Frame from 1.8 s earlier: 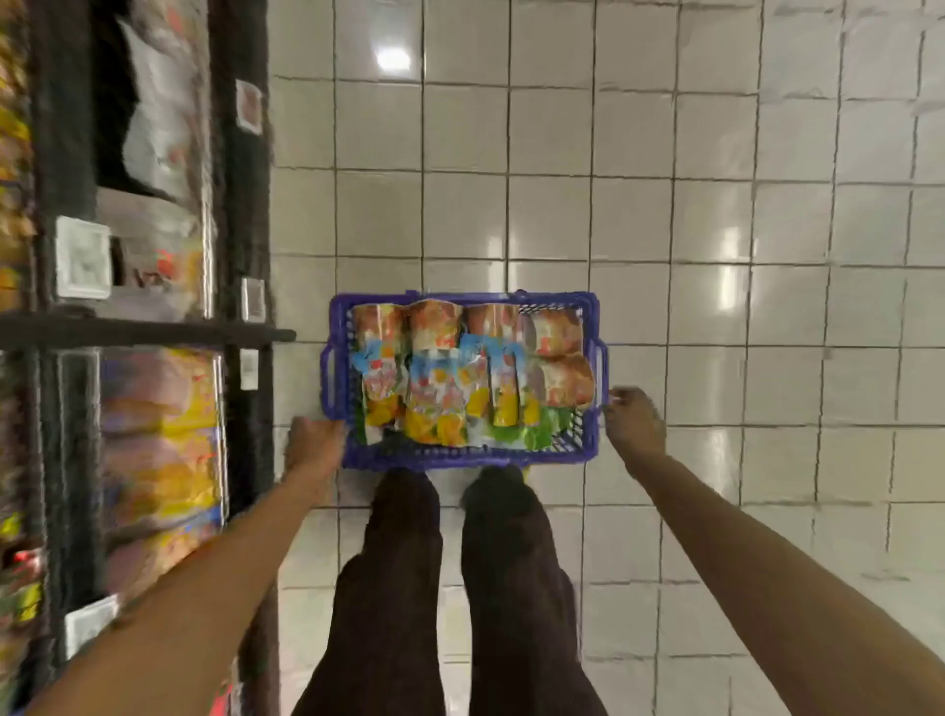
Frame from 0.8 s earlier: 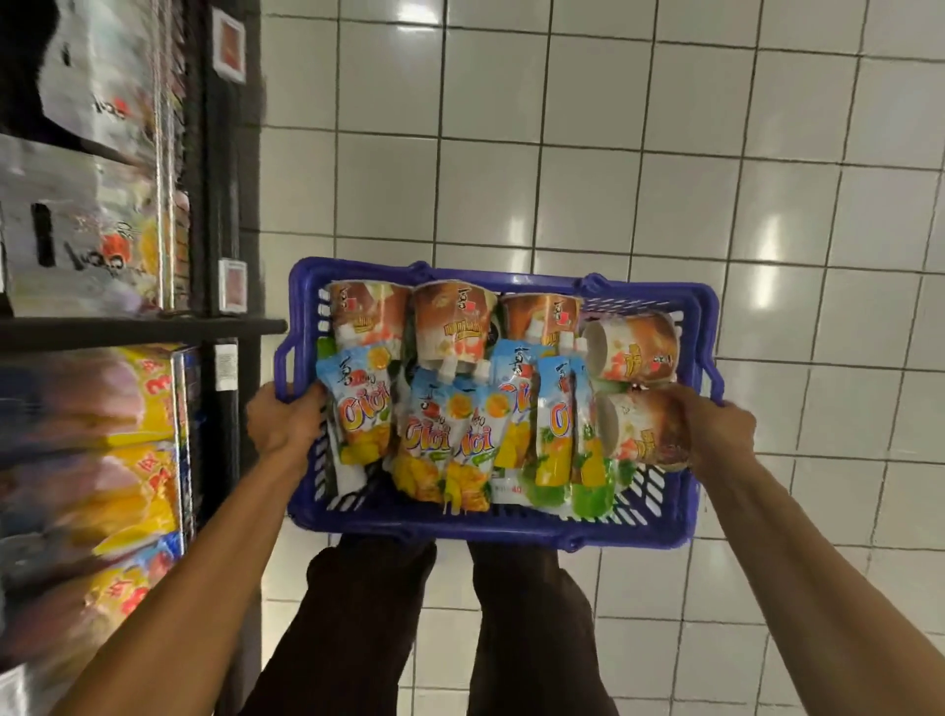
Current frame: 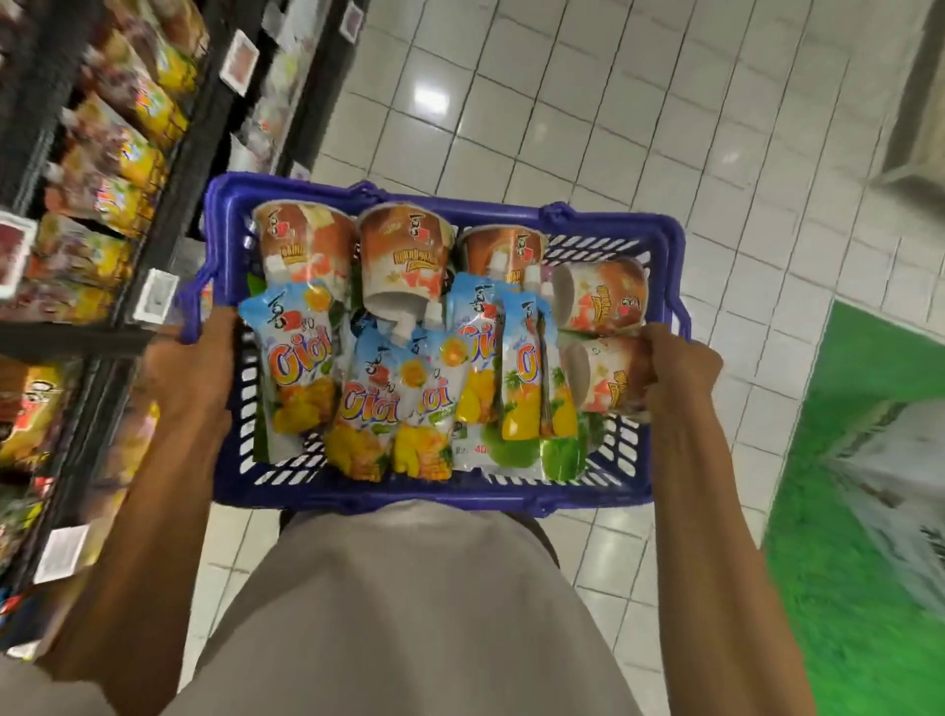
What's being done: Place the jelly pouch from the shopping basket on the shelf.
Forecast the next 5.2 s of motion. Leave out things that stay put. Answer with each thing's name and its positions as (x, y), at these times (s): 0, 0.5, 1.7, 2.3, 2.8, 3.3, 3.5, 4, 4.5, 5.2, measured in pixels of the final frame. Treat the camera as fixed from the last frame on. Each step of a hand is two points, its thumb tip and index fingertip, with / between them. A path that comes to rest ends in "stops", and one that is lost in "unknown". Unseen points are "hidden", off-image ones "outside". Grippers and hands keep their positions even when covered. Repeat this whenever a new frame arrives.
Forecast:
purple shopping basket: (440, 347) (433, 189) (384, 252) stops
blue and yellow jelly pouch: (368, 402) (387, 253) (384, 284) (380, 276) (385, 274) (365, 260) (362, 258) (190, 127) hidden hidden
blue and yellow jelly pouch: (557, 376) (518, 119) (399, 201) (378, 197) (374, 196) (385, 213) (380, 207) outside hidden hidden
blue and yellow jelly pouch: (427, 404) (435, 226) (394, 261) stops
blue and yellow jelly pouch: (521, 365) (493, 147) (393, 218) stops
blue and yellow jelly pouch: (297, 356) (309, 235) (356, 302) stops
blue and yellow jelly pouch: (475, 348) (448, 167) (382, 238) stops
orange jelly cup: (600, 295) (513, 41) (373, 172) stops
orange jelly cup: (608, 373) (563, 77) (400, 174) (401, 165) stops
left hand: (226, 295)/(226, 325) (210, 225)/(256, 273) (317, 329)/(343, 331) (382, 266)/(366, 282) (387, 267)/(379, 280) (350, 254)/(370, 267) (339, 251)/(352, 258) (216, 120)/(184, 130) unknown
right hand: (651, 322)/(659, 338) (562, 50)/(584, 50) (393, 157)/(404, 151) (378, 199)/(378, 193) (368, 198)/(373, 197) (379, 221)/(384, 206) (371, 214)/(367, 209) (233, 2)/outside unknown

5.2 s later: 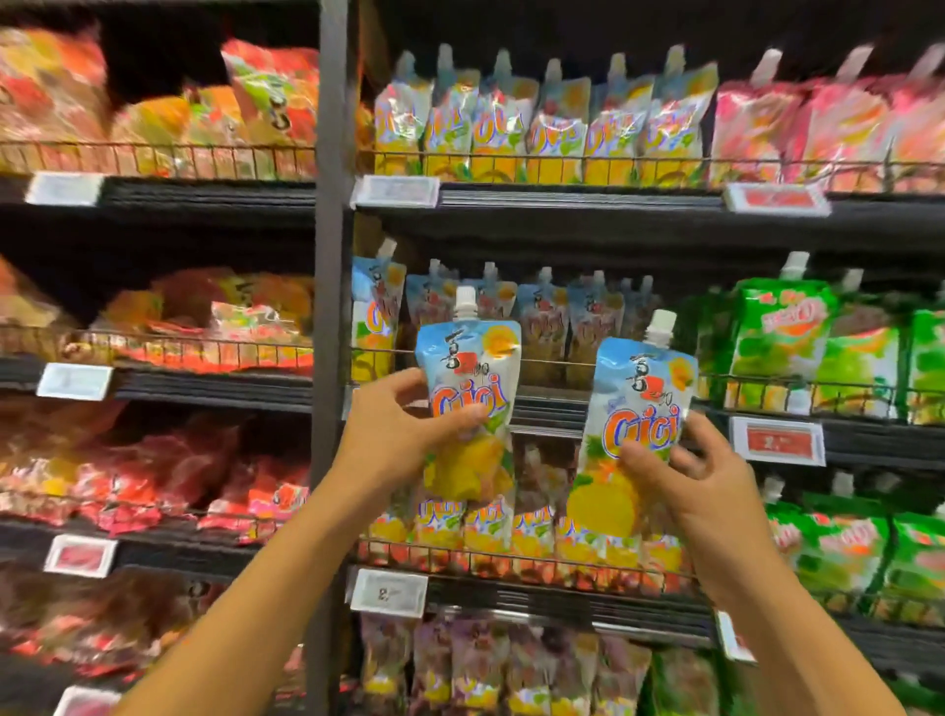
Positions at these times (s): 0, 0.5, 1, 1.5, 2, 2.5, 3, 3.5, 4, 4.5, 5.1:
blue and yellow jelly pouch: (468, 406) (441, 272) (420, 315) (414, 317) (407, 316) stops
blue and yellow jelly pouch: (632, 435) (575, 289) (549, 292) (476, 314) (452, 324) (452, 283) stops
left hand: (485, 414)/(468, 389) (457, 278)/(435, 255) (432, 318)/(399, 308) (412, 321)/(386, 307) (405, 326)/(395, 307) (470, 448)/(477, 448) outside outside outside outside outside/(499, 709)
right hand: (627, 450)/(638, 410) (554, 302)/(586, 281) (534, 301)/(561, 288) (474, 314)/(491, 303) (474, 311)/(480, 323) (529, 378)/(523, 372) unknown

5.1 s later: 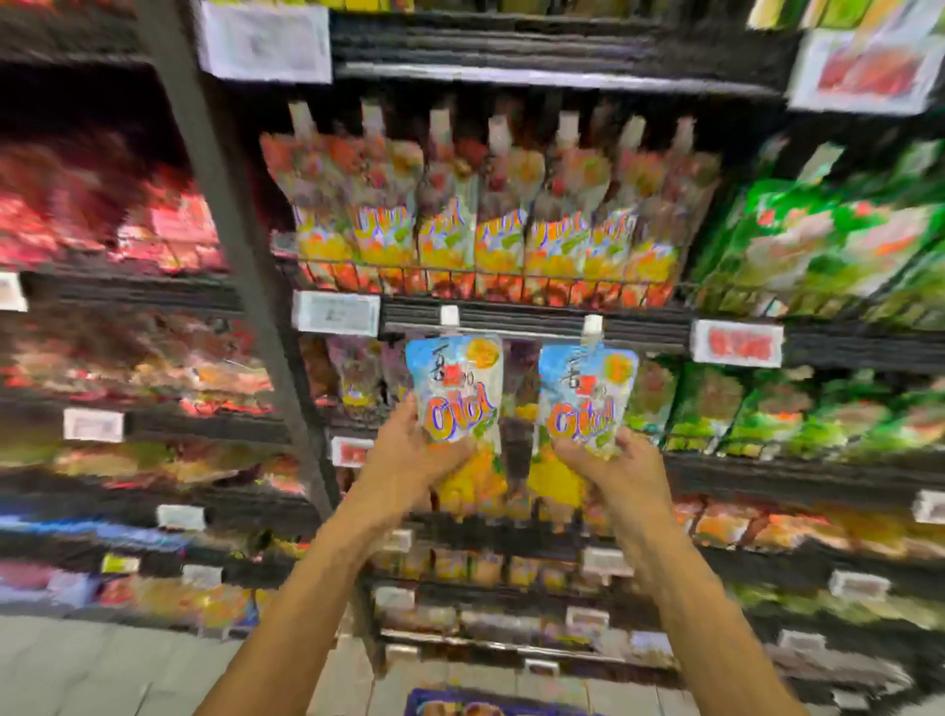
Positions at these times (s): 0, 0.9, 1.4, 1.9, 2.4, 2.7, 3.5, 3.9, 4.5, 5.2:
blue and yellow jelly pouch: (459, 419) outside outside outside stops
blue and yellow jelly pouch: (577, 422) outside outside outside outside hidden hidden hidden hidden hidden
blue and yellow jelly pouch: outside outside outside outside outside outside outside outside outside (489, 578)
blue and yellow jelly pouch: outside outside outside outside outside outside outside outside outside (569, 596)
left hand: (465, 455)/(457, 410) outside outside outside outside (485, 223)/(483, 259) outside outside outside (484, 576)/(480, 596)
right hand: (554, 451)/(564, 431) outside outside outside outside (611, 47)/(598, 34) outside outside outside (560, 611)/(563, 593)

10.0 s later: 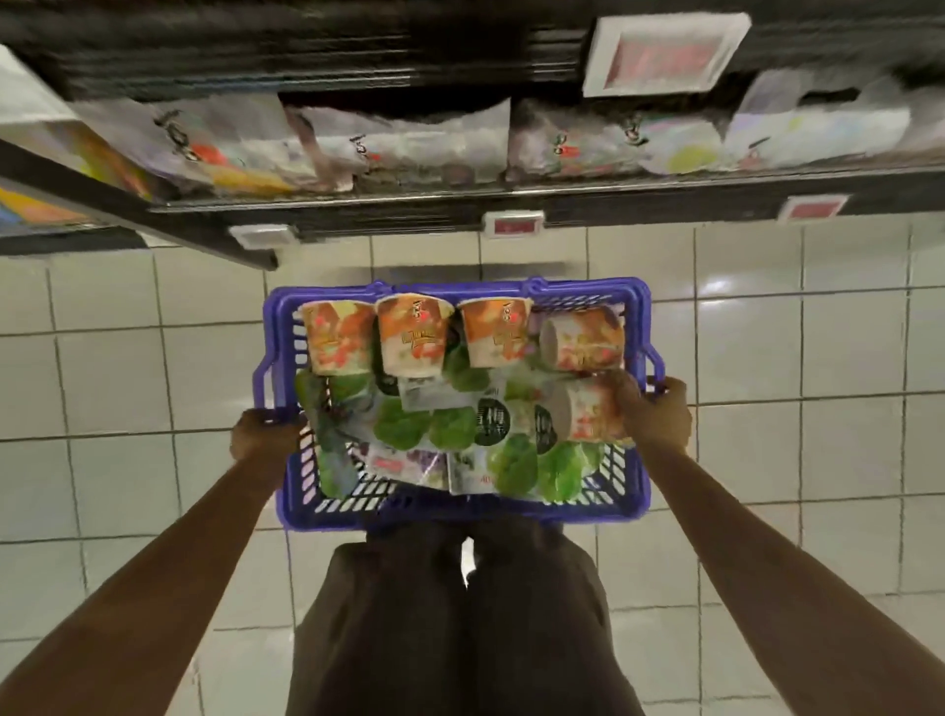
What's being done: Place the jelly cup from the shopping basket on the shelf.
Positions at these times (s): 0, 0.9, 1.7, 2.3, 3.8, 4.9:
purple shopping basket: (461, 403) outside hidden hidden hidden outside
orange jelly cup: (582, 338) outside hidden hidden hidden outside
orange jelly cup: (588, 409) outside hidden hidden hidden outside
left hand: (310, 420)/(287, 423) (317, 520)/(258, 493) unknown
right hand: (617, 373)/(643, 387) outside unknown

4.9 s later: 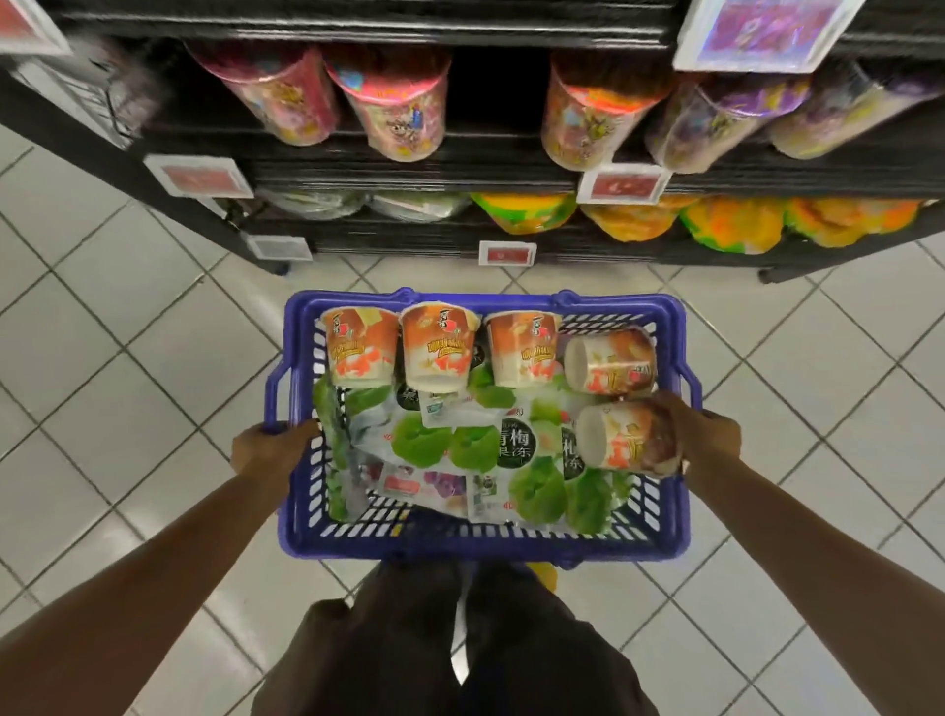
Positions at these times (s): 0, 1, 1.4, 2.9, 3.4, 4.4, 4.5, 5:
orange jelly cup: (610, 362) (620, 356) (625, 377) hidden hidden hidden hidden hidden
orange jelly cup: (626, 435) (629, 429) (649, 468) hidden hidden hidden hidden hidden
left hand: (322, 421)/(295, 430) (617, 389)/(616, 329) (642, 421)/(596, 340) unknown
right hand: (655, 386)/(670, 412) (639, 420)/(613, 422) (653, 459)/(644, 463) unknown

